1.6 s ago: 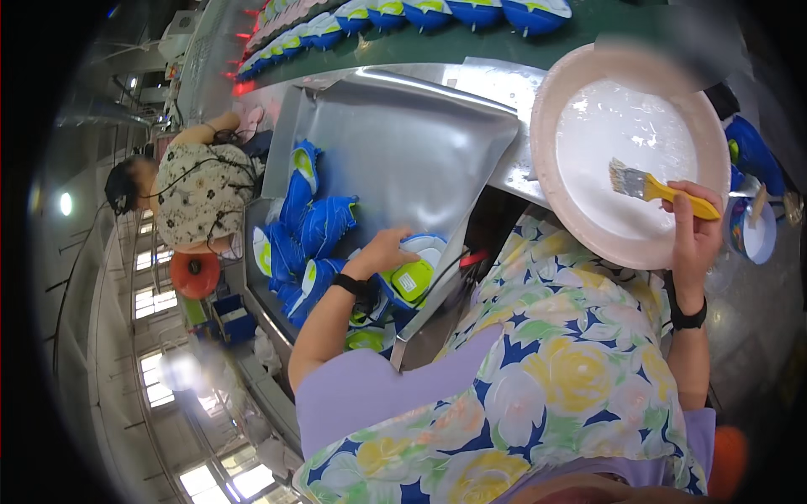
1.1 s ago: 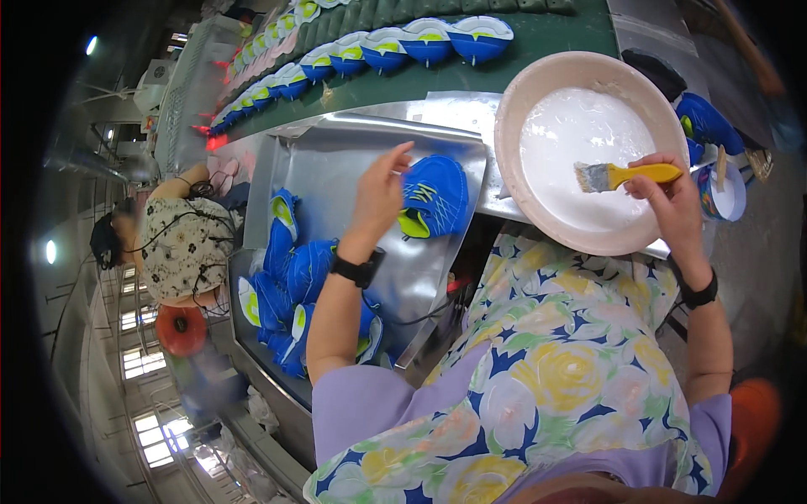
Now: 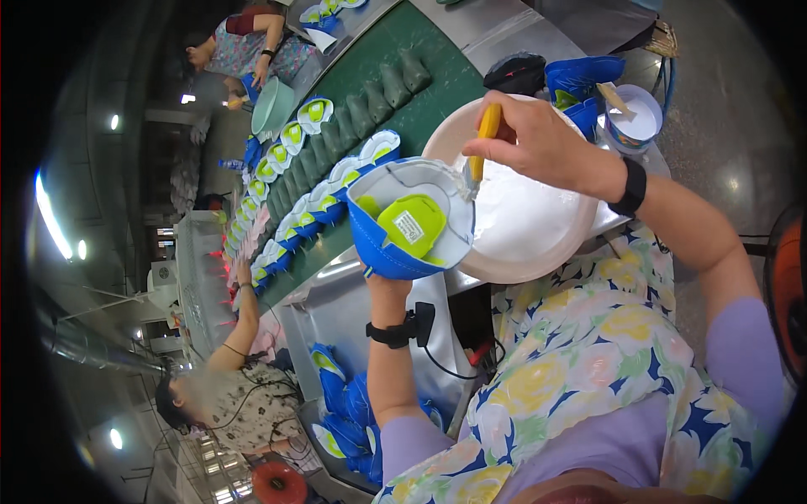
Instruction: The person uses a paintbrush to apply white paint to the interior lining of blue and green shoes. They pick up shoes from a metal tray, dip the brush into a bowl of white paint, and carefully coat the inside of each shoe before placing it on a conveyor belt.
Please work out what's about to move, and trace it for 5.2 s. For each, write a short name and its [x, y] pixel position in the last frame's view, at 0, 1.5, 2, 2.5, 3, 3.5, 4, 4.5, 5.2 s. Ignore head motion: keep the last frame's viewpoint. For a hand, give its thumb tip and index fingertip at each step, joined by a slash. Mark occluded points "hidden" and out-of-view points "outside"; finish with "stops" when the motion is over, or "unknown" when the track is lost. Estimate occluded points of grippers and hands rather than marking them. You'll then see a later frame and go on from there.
yellow-handled paintbrush: [482, 145] [486, 173] [488, 188] [497, 140] [550, 190] [555, 190] [557, 186] [554, 188] [555, 177]
blue and green shoe upper: [411, 219] [462, 237] [448, 223] [409, 182] [400, 131] [383, 137] stops
blue and green shoe upper: hidden hidden hidden hidden hidden [394, 428] [434, 404] [399, 373] [374, 276]
blue and green shoe upper: hidden hidden hidden hidden hidden [371, 386] [373, 358] [356, 305] [356, 305]
left hand: [371, 238]/[379, 218] [409, 233]/[435, 216] [395, 223]/[409, 201] [384, 212]/[376, 194] [404, 164]/[390, 155] [338, 420]/[326, 447] [404, 391]/[400, 397] [372, 353]/[368, 357] [367, 311]/[354, 304]
right hand: [470, 150]/[480, 129] [478, 175]/[482, 155] [498, 209]/[494, 188] [494, 133]/[514, 123] [558, 189]/[564, 174] [565, 186]/[568, 169] [569, 181]/[571, 169] [567, 179]/[567, 171] [569, 167]/[568, 161]

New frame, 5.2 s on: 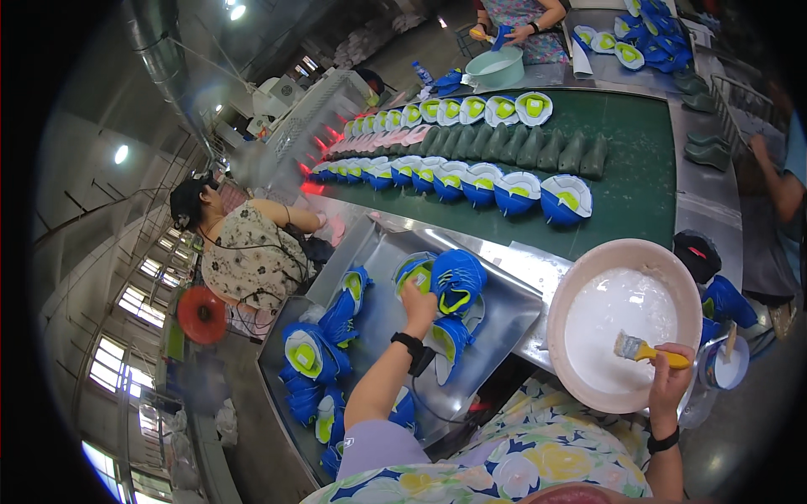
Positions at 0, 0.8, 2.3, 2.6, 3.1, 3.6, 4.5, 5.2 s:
yellow-handled paintbrush: [647, 353] [659, 346] [658, 322] [679, 321] [653, 321] [656, 325] [660, 354] [660, 359]
blue and green shoe upper: [458, 280] [428, 256] [626, 290] [598, 278] [592, 337] [594, 329] [576, 200] [557, 203]
blue and green shoe upper: [448, 345] [460, 357] stops
left hand: [421, 293]/[416, 278] [419, 262]/[408, 233] [562, 276]/[567, 248] [555, 269]/[560, 246] [553, 290]/[580, 305] [556, 277]/[571, 271] [557, 205]/[561, 196] [451, 324]/[440, 279]
right hand: [661, 356]/[664, 351] [669, 352]/[676, 342] [671, 310]/[672, 312] [691, 319]/[694, 310] [643, 334]/[655, 321] [648, 345]/[660, 330] [669, 353]/[677, 350] [680, 360]/[683, 354]

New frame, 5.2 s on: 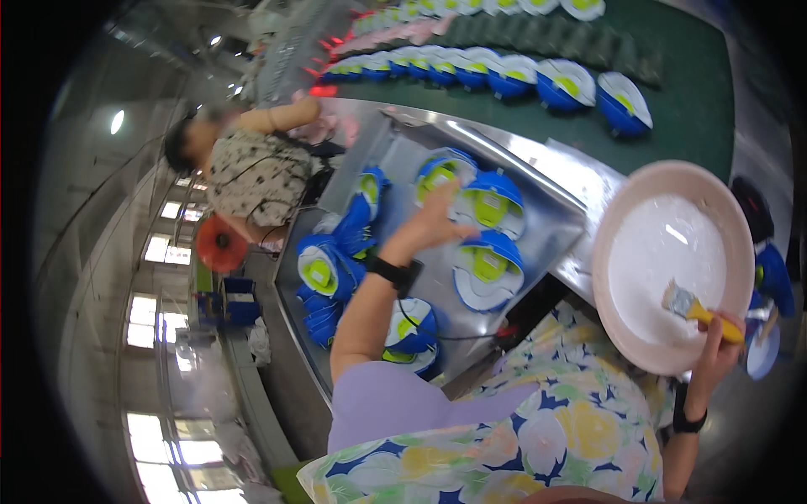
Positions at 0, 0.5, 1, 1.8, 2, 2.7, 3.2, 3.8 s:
blue and green shoe upper: [492, 204] [492, 204] [453, 186] stops
blue and green shoe upper: [488, 271] [491, 234] [489, 187] [504, 247] [504, 247] [518, 250] [506, 198] [532, 250]
blue and green shoe upper: [411, 325] [411, 325] [411, 325] [420, 324] [438, 306] stops
blue and green shoe upper: hidden hidden hidden [413, 360] [423, 343] [363, 262] stops
left hand: [471, 231]/[458, 179] [479, 208]/[471, 190] [437, 227]/[444, 203] [389, 321]/[396, 326] [397, 291]/[407, 295] [509, 227]/[510, 211] [480, 185]/[481, 165] [516, 288]/[533, 270]

